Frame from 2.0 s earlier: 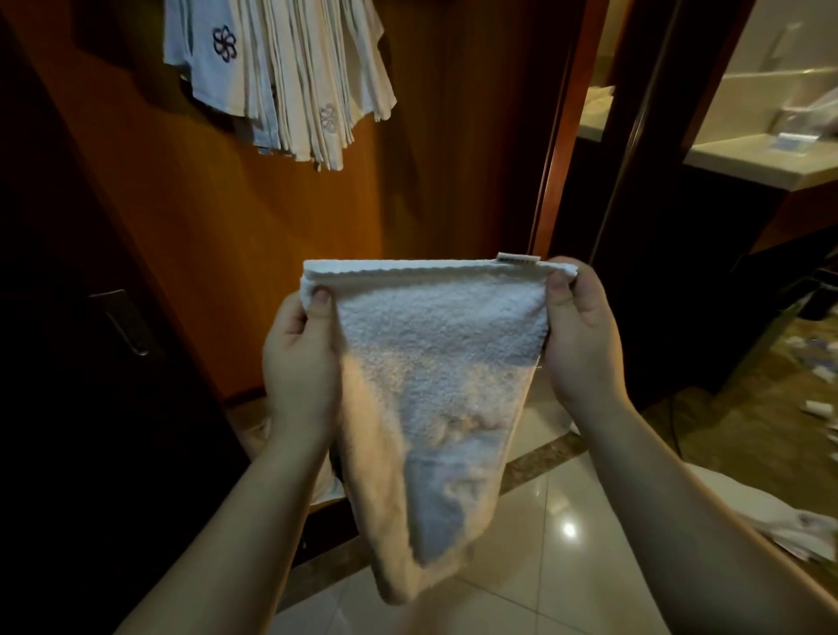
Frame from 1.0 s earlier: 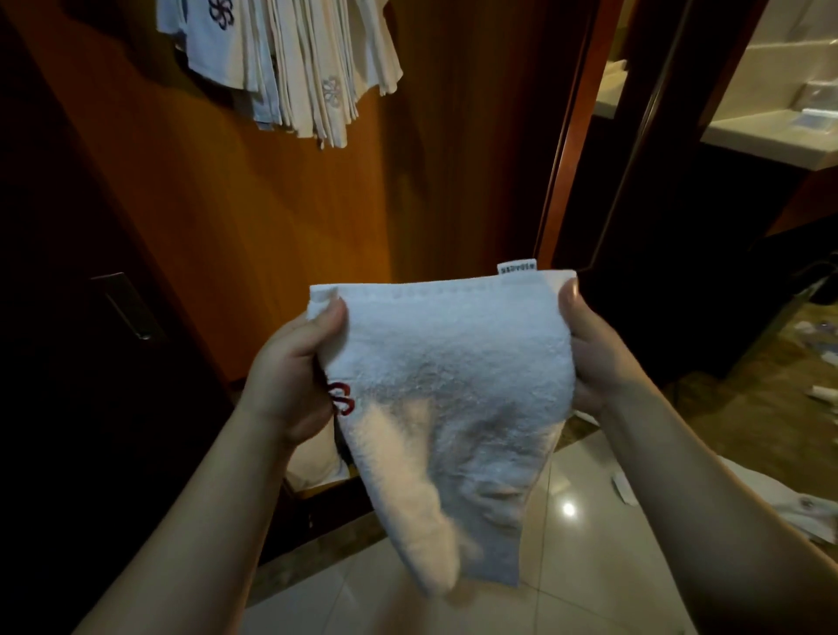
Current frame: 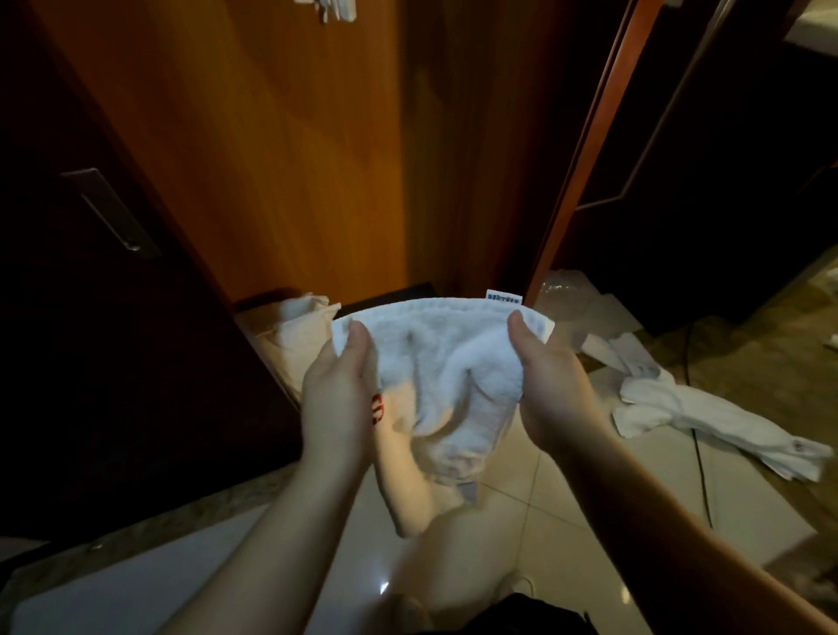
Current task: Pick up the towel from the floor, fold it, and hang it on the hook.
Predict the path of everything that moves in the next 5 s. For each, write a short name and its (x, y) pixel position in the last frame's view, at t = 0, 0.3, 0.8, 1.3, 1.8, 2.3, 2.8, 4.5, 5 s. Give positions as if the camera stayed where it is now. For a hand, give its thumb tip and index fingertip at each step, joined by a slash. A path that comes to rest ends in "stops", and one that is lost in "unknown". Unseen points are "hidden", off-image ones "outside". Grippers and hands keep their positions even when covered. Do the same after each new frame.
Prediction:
white towel with red flower and label: (439, 390) (445, 369) (450, 370) (456, 371) (524, 339) (431, 298) (406, 262) (430, 198) outside
left hand: (358, 321)/(384, 319) (415, 344)/(434, 326) unknown
right hand: (511, 314)/(481, 332) (466, 343)/(438, 338) unknown

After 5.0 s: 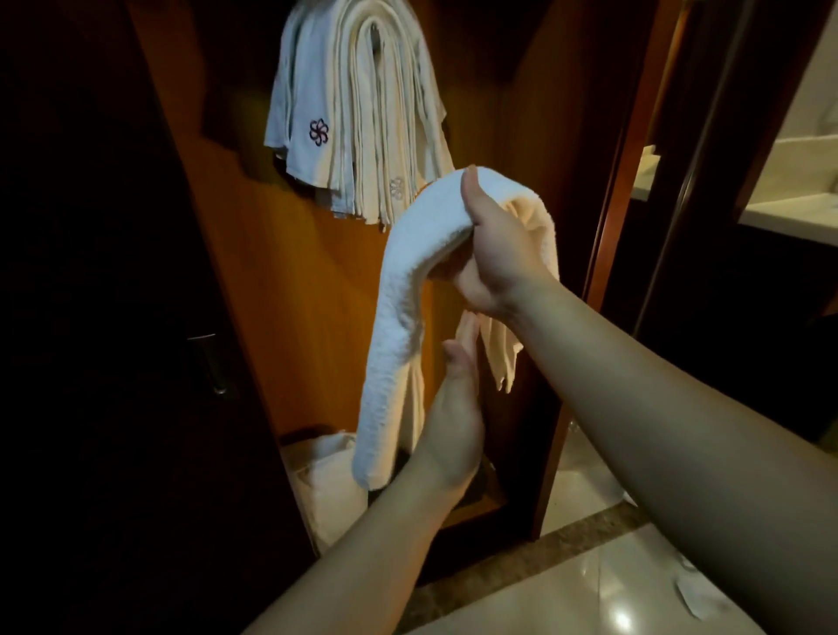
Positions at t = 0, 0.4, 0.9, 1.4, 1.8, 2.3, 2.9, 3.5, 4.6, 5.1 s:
white towel with red flower and label: (439, 229) (424, 185) (406, 128) (389, 9) outside outside outside outside hidden hidden

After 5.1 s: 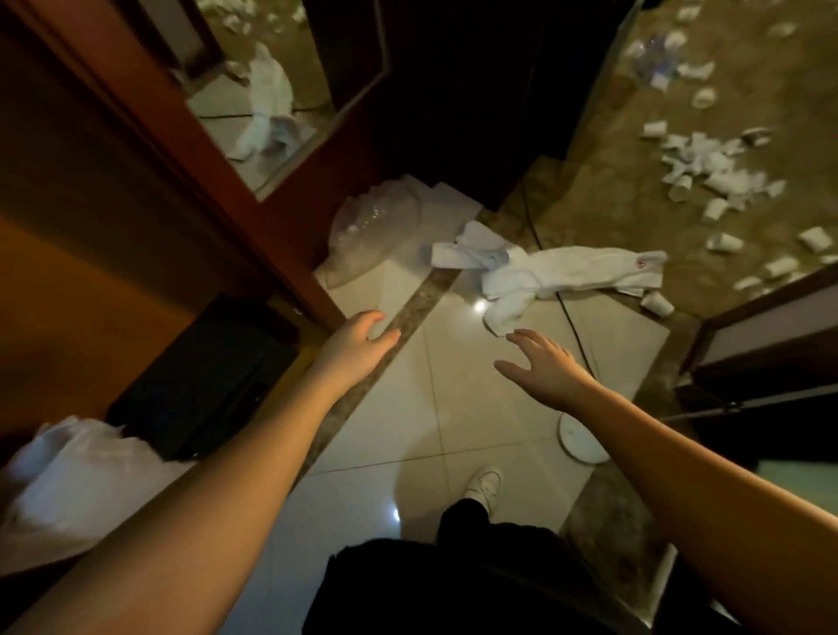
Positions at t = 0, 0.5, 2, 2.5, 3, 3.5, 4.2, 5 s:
white towel with red flower: (576, 267) (576, 267) (561, 264) (579, 237) (577, 199) (574, 120) (530, 77) (260, 346)
left hand: (396, 327)/(385, 310) (476, 267)/(467, 264) (491, 278)/(494, 282) (521, 241)/(525, 240) (573, 162)/(571, 152) outside/(626, 11) outside (34, 392)/(57, 351)
right hand: (496, 361)/(508, 333) (556, 296)/(567, 297) (518, 279)/(514, 285) (535, 245)/(533, 246) (594, 161)/(590, 161) (623, 40)/(612, 40) outside (223, 79)/(280, 101)

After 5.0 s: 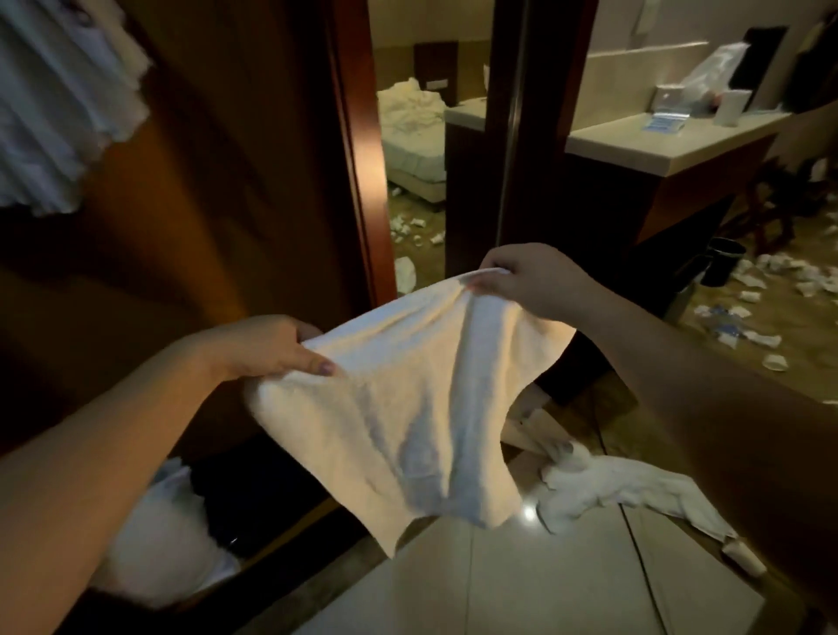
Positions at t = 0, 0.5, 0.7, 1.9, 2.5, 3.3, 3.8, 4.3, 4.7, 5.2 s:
white towel with red flower: (426, 393) (164, 532) (88, 576) outside outside outside outside outside outside outside
left hand: (336, 372)/(333, 364) outside outside outside outside outside outside outside outside outside
right hand: (466, 276)/(481, 287) (310, 322)/(320, 329) (308, 323)/(317, 330) outside outside (98, 406)/(130, 409) outside outside outside (17, 498)/(40, 487)

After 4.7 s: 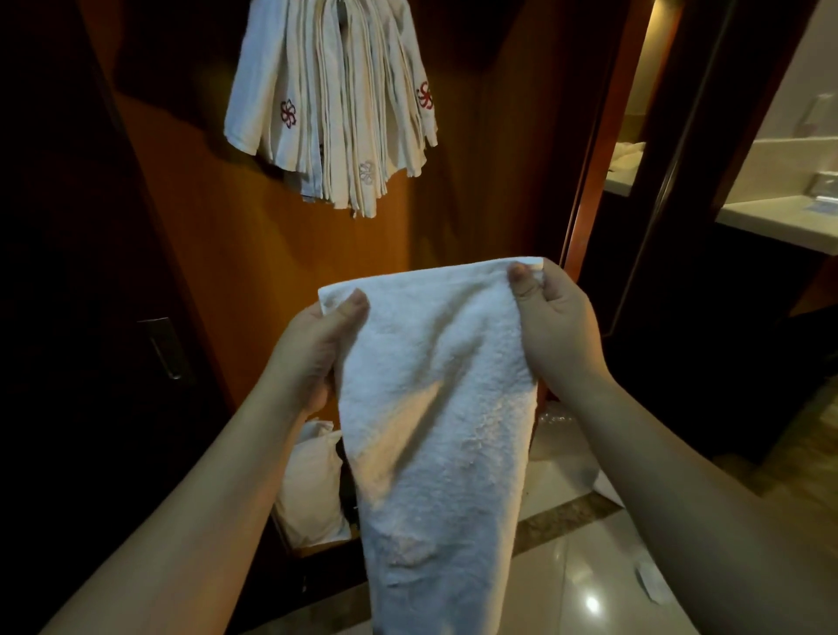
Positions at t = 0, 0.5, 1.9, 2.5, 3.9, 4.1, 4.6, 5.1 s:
white towel with red flower: (439, 439) (429, 455) (440, 495) (460, 487) (440, 414) (442, 411) (455, 384) (460, 383)
left hand: (366, 288)/(384, 294) (379, 333)/(402, 347) (437, 448)/(449, 431) (406, 409)/(477, 429) (421, 237)/(408, 242) (414, 219)/(404, 227) (443, 192)/(425, 193) (432, 179)/(415, 185)
right hand: (514, 253)/(492, 266) (501, 346)/(466, 356) (446, 439)/(425, 419) (468, 402)/(440, 402) (442, 464)/(431, 447) (458, 428)/(442, 435) (481, 412)/(471, 389) (476, 457)/(452, 436)

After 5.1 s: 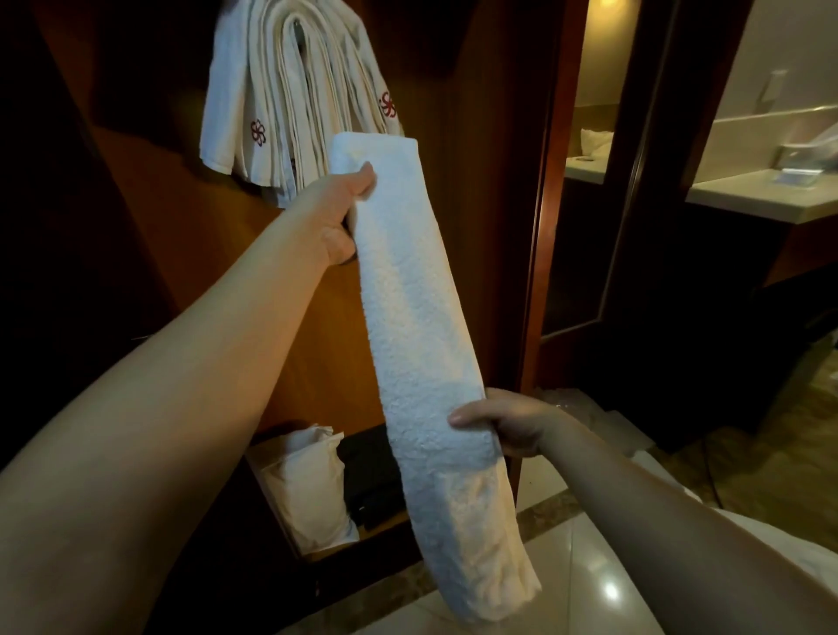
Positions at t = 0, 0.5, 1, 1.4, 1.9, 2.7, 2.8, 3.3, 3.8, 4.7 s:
white towel with red flower: (426, 367) (459, 376) (458, 268) (447, 218) (452, 224) (387, 268) (393, 282) (396, 310) (400, 328) (342, 184)
left hand: (383, 183)/(372, 190) (370, 259)/(391, 284) (388, 294)/(395, 298) (425, 312)/(416, 287) (389, 337)/(383, 326) (221, 339)/(199, 326) (269, 372)/(267, 354) (257, 382)/(257, 363) (259, 406)/(253, 400) (319, 290)/(390, 289)
right hand: (441, 430)/(424, 416) (487, 360)/(440, 358) (472, 226)/(452, 247) (439, 180)/(437, 227) (473, 198)/(467, 212) (500, 194)/(498, 203) (491, 206)/(483, 214) (498, 250)/(492, 250) (502, 270)/(472, 271) (340, 144)/(336, 168)

